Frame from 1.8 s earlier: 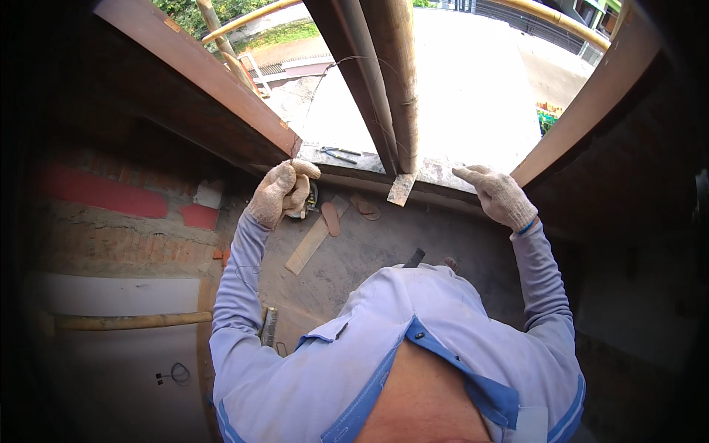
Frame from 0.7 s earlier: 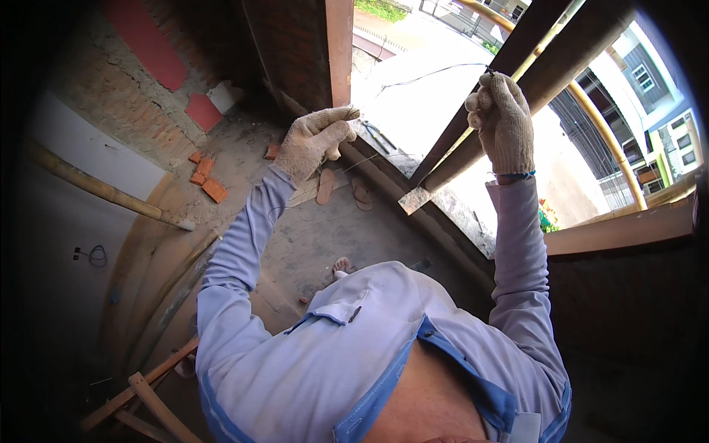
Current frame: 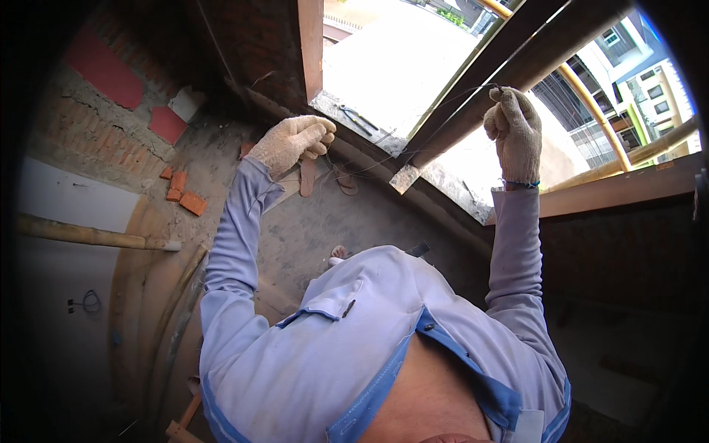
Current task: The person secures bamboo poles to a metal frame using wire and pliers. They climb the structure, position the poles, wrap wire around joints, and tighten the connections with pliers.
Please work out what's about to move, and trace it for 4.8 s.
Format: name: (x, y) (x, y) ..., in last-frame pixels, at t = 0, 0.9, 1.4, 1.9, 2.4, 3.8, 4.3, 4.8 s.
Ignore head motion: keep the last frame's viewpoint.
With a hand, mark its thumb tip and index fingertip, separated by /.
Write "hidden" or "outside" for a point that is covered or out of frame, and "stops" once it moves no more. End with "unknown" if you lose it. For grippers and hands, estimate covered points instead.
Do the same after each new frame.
thin metal tie wire: (415, 138) (474, 134) (433, 191) (454, 182) (489, 138) (469, 154) (399, 128) (420, 126)
left hand: (317, 120)/(325, 128) (392, 168)/(422, 153) (423, 127)/(440, 75) (475, 118)/(508, 112) (413, 128)/(438, 129) (484, 126)/(490, 86) outside/(400, 5) (329, 31)/(349, 38)
right hand: (508, 92)/(491, 94) (533, 125)/(519, 110) (482, 186)/(477, 170) (431, 241)/(426, 232) (570, 170)/(554, 165) (582, 40)/(565, 41) (469, 133)/(459, 122) (444, 173)/(424, 158)

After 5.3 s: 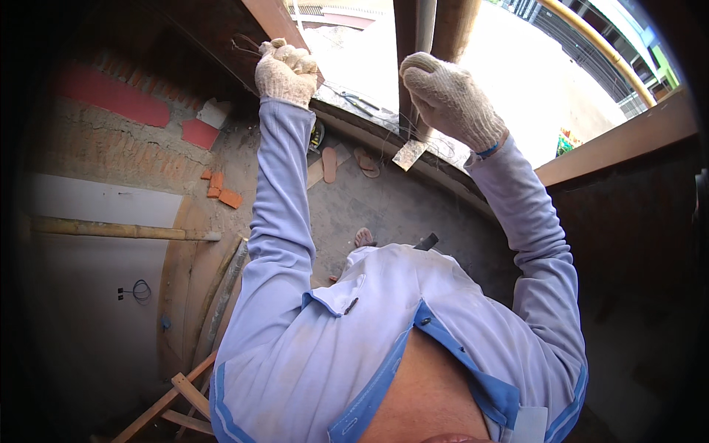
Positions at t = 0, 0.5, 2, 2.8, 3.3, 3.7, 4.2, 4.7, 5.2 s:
thin metal tie wire: (360, 105) (397, 63) (335, 127) (347, 125) (348, 136) (349, 149) (345, 132) (342, 142) (334, 145)
left hand: (262, 39)/(275, 45) outside (270, 30)/(278, 31) (261, 75)/(275, 77) (226, 105)/(234, 110) (184, 101)/(204, 98) (176, 115)/(195, 106) (203, 121)/(216, 119) (219, 94)/(233, 96)
right hand: (410, 87)/(404, 81) (524, 104)/(516, 90) (355, 156)/(335, 146) (391, 111)/(388, 118) (485, 144)/(472, 139) (447, 206)/(453, 225) (414, 157)/(415, 146) (433, 155)/(413, 161) (392, 199)/(394, 198)

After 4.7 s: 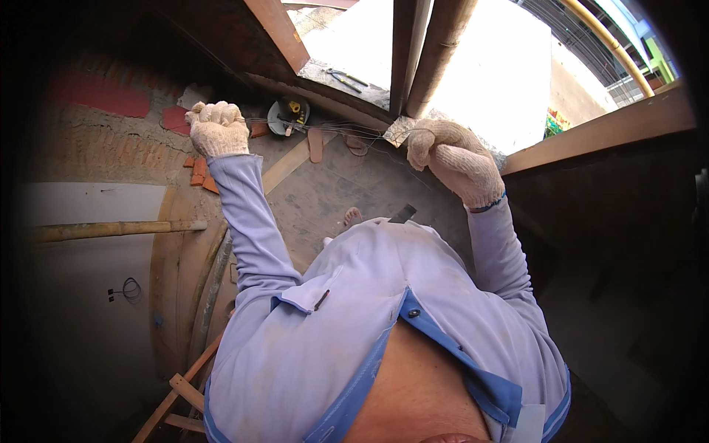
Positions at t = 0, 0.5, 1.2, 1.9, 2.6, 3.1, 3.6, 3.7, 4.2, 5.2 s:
thin metal tie wire: (338, 128) (328, 131) (316, 111) (322, 113) (377, 143) (431, 136) (440, 150) (440, 158) (419, 168) (363, 92)
left hand: (182, 111)/(196, 108) (198, 81)/(214, 81) (175, 94)/(181, 87) (183, 76)/(193, 76) (268, 78)/(289, 77) (265, 105)/(297, 113) (271, 130)/(298, 139) (261, 130)/(286, 149) (320, 123)/(348, 124) (284, 37)/(289, 48)
right hand: (443, 147)/(419, 152) (393, 189)/(394, 187) (531, 173)/(530, 172) (446, 160)/(447, 163) (409, 171)/(408, 162) (474, 146)/(475, 147) (506, 162)/(505, 159) (488, 177)/(490, 174) (464, 199)/(467, 198) (452, 154)/(455, 166)

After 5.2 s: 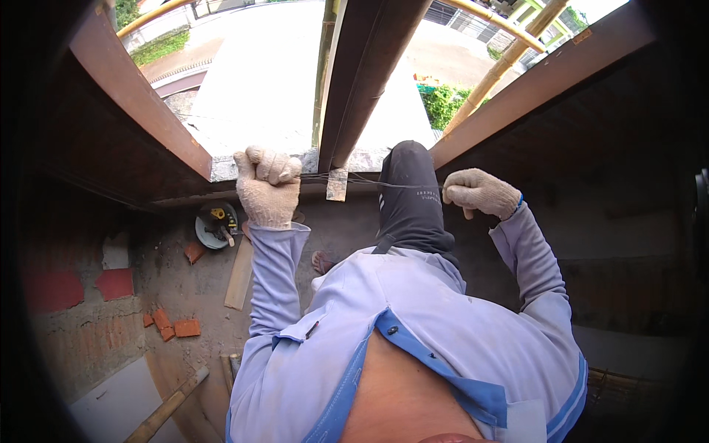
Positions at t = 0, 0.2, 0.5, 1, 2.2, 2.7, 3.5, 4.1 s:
thin metal tie wire: (360, 181) (394, 187) (387, 142) (285, 138) (307, 164) (322, 174) (297, 170) (321, 166)
left hand: (231, 152)/(251, 164) (297, 150)/(322, 180) (269, 120)/(290, 151) (160, 191)/(186, 206) (218, 197)/(233, 190) (238, 185)/(256, 194) (178, 170)/(190, 160) (186, 178)/(203, 166)
right hand: (450, 193)/(451, 199) (503, 202)/(504, 203) (500, 153)/(504, 151) (409, 58)/(406, 55) (589, 130)/(584, 120) (338, 178)/(334, 170) (331, 174)/(338, 175) (333, 168)/(340, 167)

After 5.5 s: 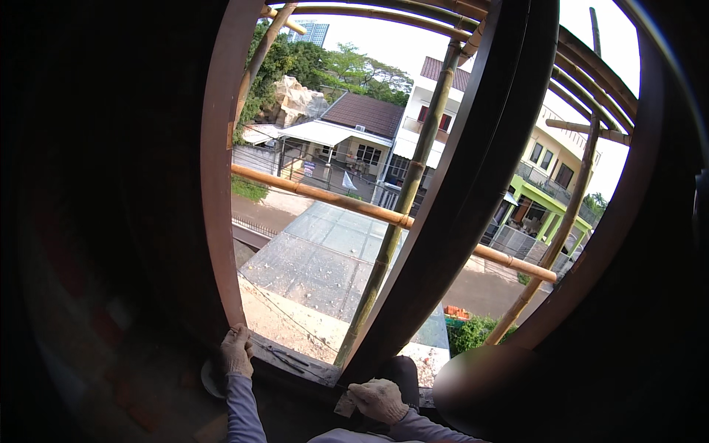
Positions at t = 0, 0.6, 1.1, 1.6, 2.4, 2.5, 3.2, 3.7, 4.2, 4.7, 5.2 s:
thin metal tie wire: (323, 382) (326, 386) (331, 372) (323, 392) (329, 390) (323, 411) (311, 386) (311, 378) (302, 399) (314, 374) (304, 394)
left hand: (241, 326)/(243, 325) (226, 340)/(231, 340) (234, 327)/(238, 322) (215, 342)/(221, 344) (214, 336)/(217, 334) (192, 340)/(193, 334) (192, 335)/(199, 331) (215, 320)/(215, 321) (182, 337)/(179, 330) (210, 321)/(210, 320) (177, 329)/(173, 330)
right hand: (351, 396)/(354, 392) (355, 404)/(356, 405) (360, 386)/(362, 385) (356, 402)/(348, 403) (367, 399)/(373, 402) (358, 417)/(364, 424) (358, 399)/(364, 406) (354, 389)/(353, 386) (355, 412)/(360, 418) (362, 390)/(360, 386) (356, 404)/(357, 412)

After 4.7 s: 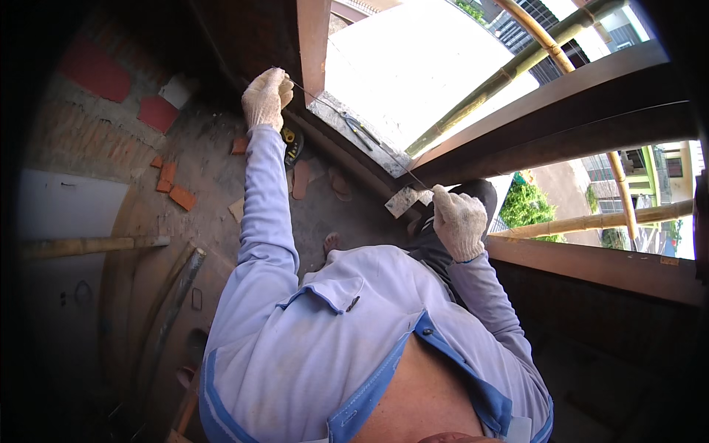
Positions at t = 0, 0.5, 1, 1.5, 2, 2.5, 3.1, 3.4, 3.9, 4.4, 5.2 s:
thin metal tie wire: (393, 158) (377, 184) (400, 172) (400, 179) (439, 237) (522, 283) (579, 237) (587, 209) (594, 213) (599, 217) (613, 245)
left hand: (279, 72)/(279, 71) (226, 80)/(218, 81) (266, 65)/(265, 63) (258, 88)/(266, 81) (389, 162)/(400, 161) (549, 266)/(547, 269) (621, 188)/(623, 196) (635, 197)/(632, 201) (630, 213)/(623, 208) (587, 198)/(585, 193) (613, 186)/(612, 190)
right hand: (439, 202)/(439, 196) (427, 218)/(422, 228) (427, 203)/(431, 199) (428, 210)/(429, 206) (453, 265)/(456, 259) (501, 300)/(505, 298) (540, 269)/(529, 269) (551, 227)/(548, 219) (602, 214)/(601, 208) (616, 226)/(618, 220) (622, 247)/(623, 248)

